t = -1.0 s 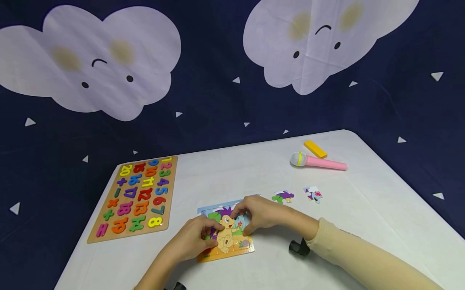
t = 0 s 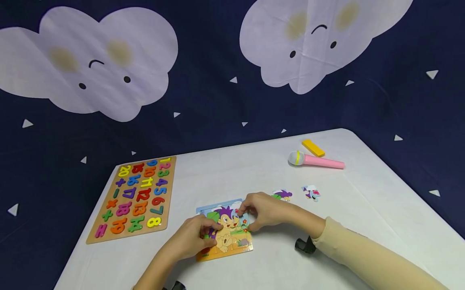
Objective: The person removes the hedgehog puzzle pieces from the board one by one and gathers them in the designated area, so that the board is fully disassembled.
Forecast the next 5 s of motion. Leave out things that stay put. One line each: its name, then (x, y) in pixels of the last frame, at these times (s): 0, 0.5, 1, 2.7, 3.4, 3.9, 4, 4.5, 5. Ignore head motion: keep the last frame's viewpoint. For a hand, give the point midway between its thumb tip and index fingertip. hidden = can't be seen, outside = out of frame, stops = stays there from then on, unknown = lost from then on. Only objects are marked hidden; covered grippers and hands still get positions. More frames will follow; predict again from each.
puzzle piece with hedgehog mouth and red flower: (240, 223) (247, 220) (262, 213) (318, 213) (322, 215) stops
right hand: (245, 225) (254, 220) (269, 214) (323, 214) (328, 215) (328, 216) (328, 216) (328, 215) (316, 204)

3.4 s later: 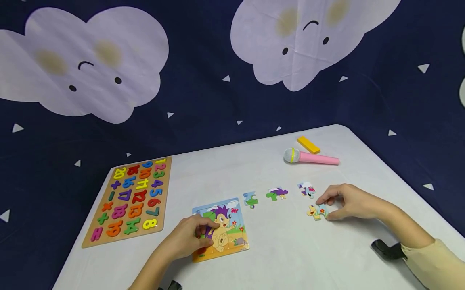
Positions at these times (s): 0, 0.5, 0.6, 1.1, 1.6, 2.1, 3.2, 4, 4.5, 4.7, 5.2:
left hand: (217, 238) (217, 238) (218, 238) (217, 237) (212, 233) (205, 237) (204, 245) stops
right hand: (323, 212) (324, 213) (324, 213) (323, 212) (311, 201) (279, 199) (233, 222) (219, 225) stops

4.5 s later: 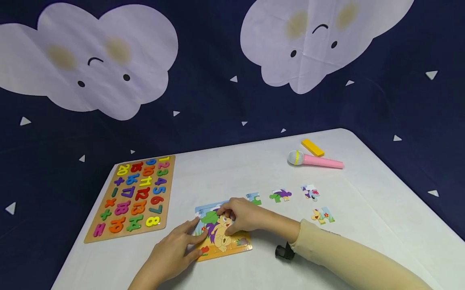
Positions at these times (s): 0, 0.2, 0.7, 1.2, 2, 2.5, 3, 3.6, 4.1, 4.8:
puzzle piece with hedgehog face and chest: (222, 227) (222, 227) (222, 227) (222, 227) (227, 223) (240, 219) (261, 216) (282, 219) (288, 220) (290, 220)
right hand: (222, 226) (222, 227) (221, 227) (222, 226) (227, 222) (242, 217) (262, 215) (283, 217) (290, 219) (291, 219)

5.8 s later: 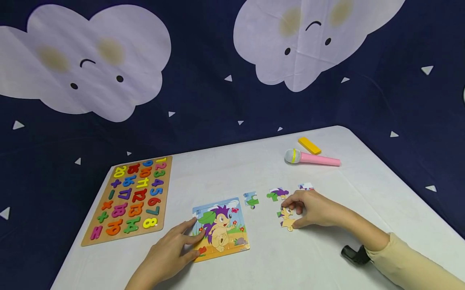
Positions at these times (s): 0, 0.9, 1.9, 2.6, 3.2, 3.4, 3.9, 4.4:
right hand: (289, 218) (287, 216) (250, 212) (226, 221) (205, 230) (203, 230) (203, 231) (203, 233)

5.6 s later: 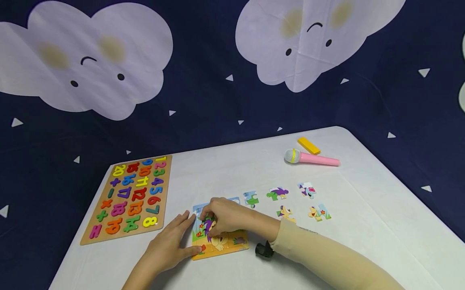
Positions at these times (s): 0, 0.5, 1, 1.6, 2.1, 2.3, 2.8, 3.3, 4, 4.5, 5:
puzzle piece with purple spines and red flower: (205, 228) (217, 222) (235, 217) (255, 218) (258, 221) (259, 220) (258, 221) (258, 221) (256, 222) hidden hidden
right hand: (205, 231) (218, 224) (235, 219) (255, 219) (261, 223) (260, 223) (260, 224) (259, 224) (251, 222) (239, 232) (234, 237)

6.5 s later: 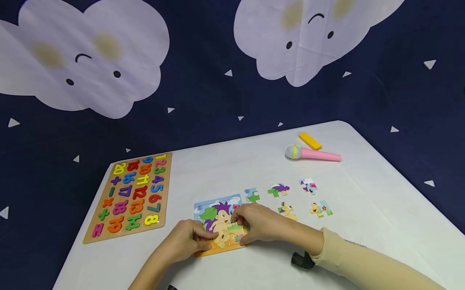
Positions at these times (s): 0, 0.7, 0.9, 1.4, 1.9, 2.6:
orange corner puzzle piece with gray rock: (236, 238) (236, 237) (236, 237) (239, 233) (251, 229) (285, 220)
right hand: (237, 235) (236, 233) (236, 230) (240, 232) (254, 230) (286, 218)

